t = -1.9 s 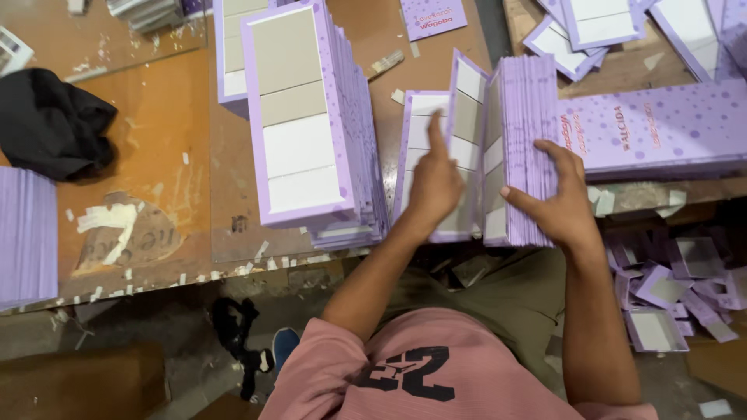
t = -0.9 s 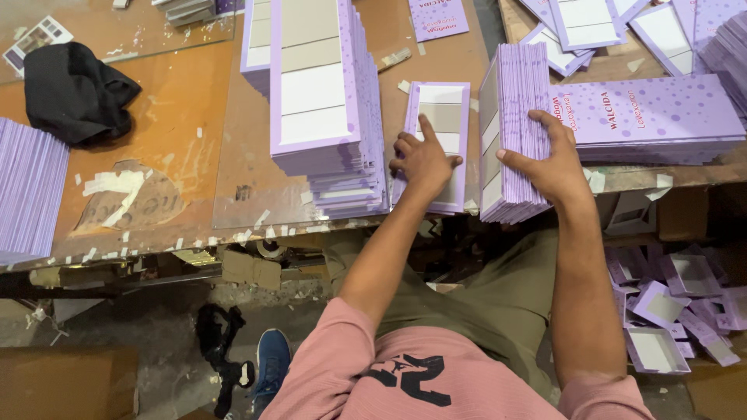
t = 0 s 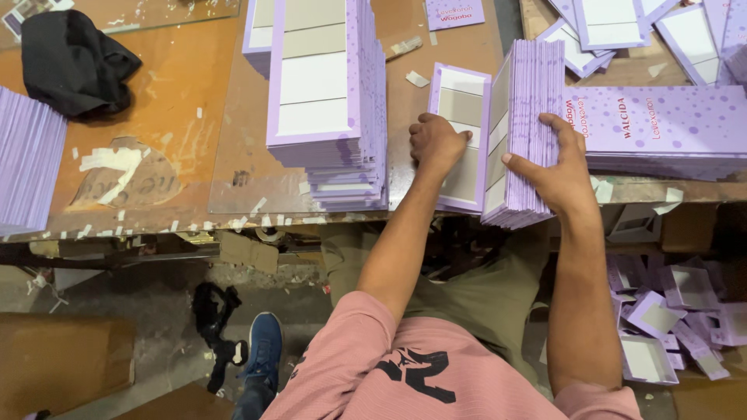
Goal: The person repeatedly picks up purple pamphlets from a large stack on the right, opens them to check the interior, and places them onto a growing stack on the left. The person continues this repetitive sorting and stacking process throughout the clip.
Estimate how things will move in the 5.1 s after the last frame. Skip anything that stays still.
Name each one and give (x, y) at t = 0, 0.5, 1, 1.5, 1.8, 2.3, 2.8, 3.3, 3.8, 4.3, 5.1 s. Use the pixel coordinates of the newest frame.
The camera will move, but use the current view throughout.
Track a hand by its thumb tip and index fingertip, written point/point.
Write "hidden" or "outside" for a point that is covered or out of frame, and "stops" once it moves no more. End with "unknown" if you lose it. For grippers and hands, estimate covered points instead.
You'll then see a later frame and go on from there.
purple pamphlet with white and grey panels: (459, 139) (448, 139) (429, 129) (429, 129) (429, 129) (429, 129) (429, 129) (429, 129) (429, 129) hidden hidden
purple pamphlet with white and grey panels: (498, 133) (498, 133) (498, 133) (498, 133) (498, 126) (490, 143) (490, 73) (537, 71) (464, 118) (444, 138) (464, 127)
left hand: (468, 134)/(418, 121) (437, 137)/(417, 126) (489, 110)/(455, 80) (514, 121)/(477, 91) (521, 119)/(483, 85) (498, 147)/(485, 121) (499, 136)/(499, 83) (525, 135)/(528, 94) (430, 125)/(436, 108) (420, 131)/(410, 119) (473, 126)/(418, 93)
right hand: (507, 162)/(543, 117) (509, 159)/(544, 115) (513, 156)/(547, 114) (511, 157)/(547, 114) (510, 158)/(546, 115) (511, 155)/(546, 115) (519, 163)/(549, 119) (526, 166)/(552, 120) (521, 162)/(549, 116) (514, 160)/(549, 117) (511, 161)/(546, 118)

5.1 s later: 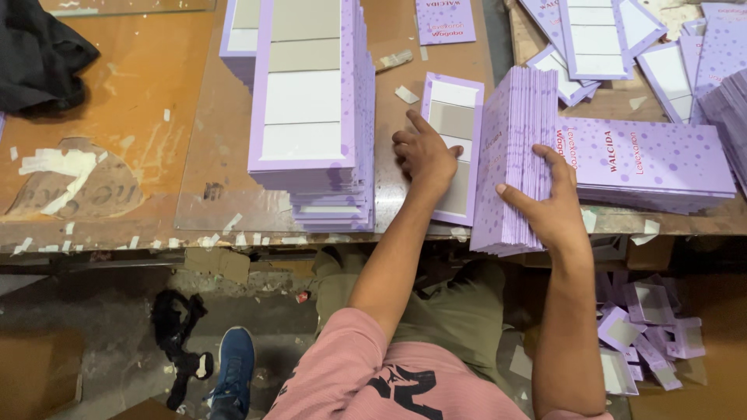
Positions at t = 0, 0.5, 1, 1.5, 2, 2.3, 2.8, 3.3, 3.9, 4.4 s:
purple pamphlet with white and grey panels: (451, 149) (451, 147) (466, 104) (484, 56) (475, 115) (500, 111) (498, 104) (519, 107) (431, 148) (438, 148)
left hand: (459, 149)/(404, 111) (454, 135)/(425, 136) (466, 148)/(455, 143) (459, 124)/(448, 119) (442, 151)/(438, 141) (463, 143)/(453, 131) (473, 146)/(460, 138) (489, 145)/(481, 134) (425, 165)/(422, 154) (434, 164)/(430, 153)

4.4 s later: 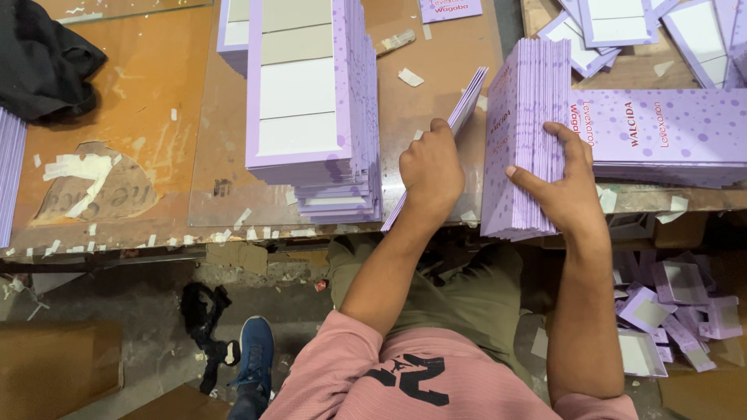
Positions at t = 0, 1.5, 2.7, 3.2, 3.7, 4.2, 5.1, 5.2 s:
purple pamphlet with white and grey panels: (446, 131) (481, 54) (445, 116) (448, 116) (446, 119) (450, 118) (517, 70) (509, 90)
left hand: (441, 148)/(438, 136) (451, 131)/(441, 126) (436, 152)/(431, 135) (438, 138)/(435, 133) (439, 143)/(434, 136) (440, 148)/(436, 138) (481, 124)/(466, 110) (474, 131)/(460, 118)

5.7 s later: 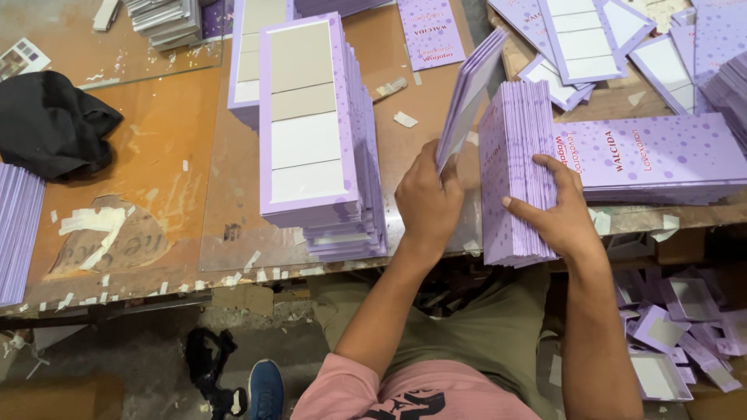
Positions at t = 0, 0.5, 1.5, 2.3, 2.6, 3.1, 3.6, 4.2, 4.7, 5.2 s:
purple pamphlet with white and grey panels: (467, 103) (459, 148) (492, 113) (291, 105) (298, 93) (302, 97) (308, 97) stops
left hand: (454, 164)/(442, 148) (449, 173)/(443, 164) (451, 207)/(435, 187) (263, 102)/(265, 97) (270, 90)/(269, 92) (322, 89)/(258, 47) (354, 114)/(284, 21) (357, 106)/(279, 17) (353, 69)/outside (351, 66)/(269, 8)

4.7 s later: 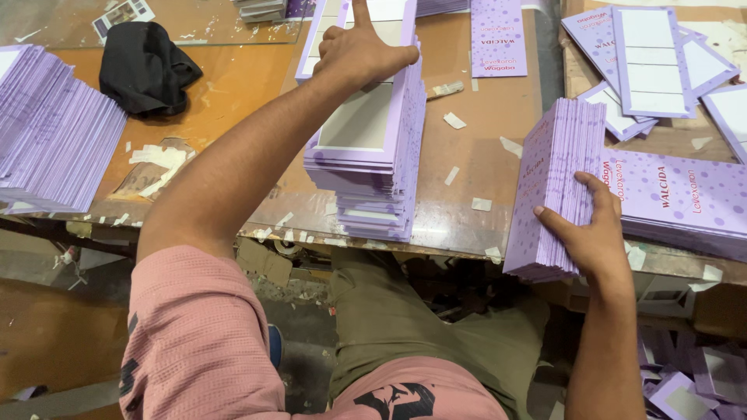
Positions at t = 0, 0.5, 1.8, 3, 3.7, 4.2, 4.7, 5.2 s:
purple pamphlet with white and grey panels: hidden hidden (533, 170) (533, 170) (533, 170) (531, 168) (507, 171) (482, 185)
left hand: (411, 61)/outside (410, 58)/outside (555, 234)/(551, 202) (530, 242)/(505, 201) (534, 240)/(508, 202) (539, 241)/(519, 201) (501, 243)/(502, 201) (465, 244)/(456, 195)

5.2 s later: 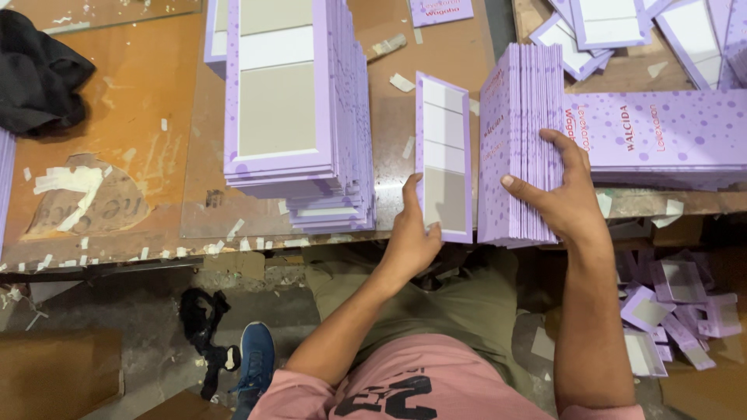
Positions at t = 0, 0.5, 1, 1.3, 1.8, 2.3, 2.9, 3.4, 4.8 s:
purple pamphlet with white and grey panels: (445, 160) (420, 164) (416, 182) (415, 181) (422, 176) (433, 173) stops
small white paper scrap: (402, 83) (402, 83) (402, 83) (402, 83) (402, 83) (402, 83) hidden hidden (445, 57)
left hand: (435, 224)/(418, 173) (415, 228)/(402, 205) (416, 247)/(403, 225) (444, 283)/(439, 235) (420, 246)/(442, 218) (444, 187)/(439, 168) (404, 78)/(404, 77) (401, 81)/(401, 76) (449, 58)/(447, 56)

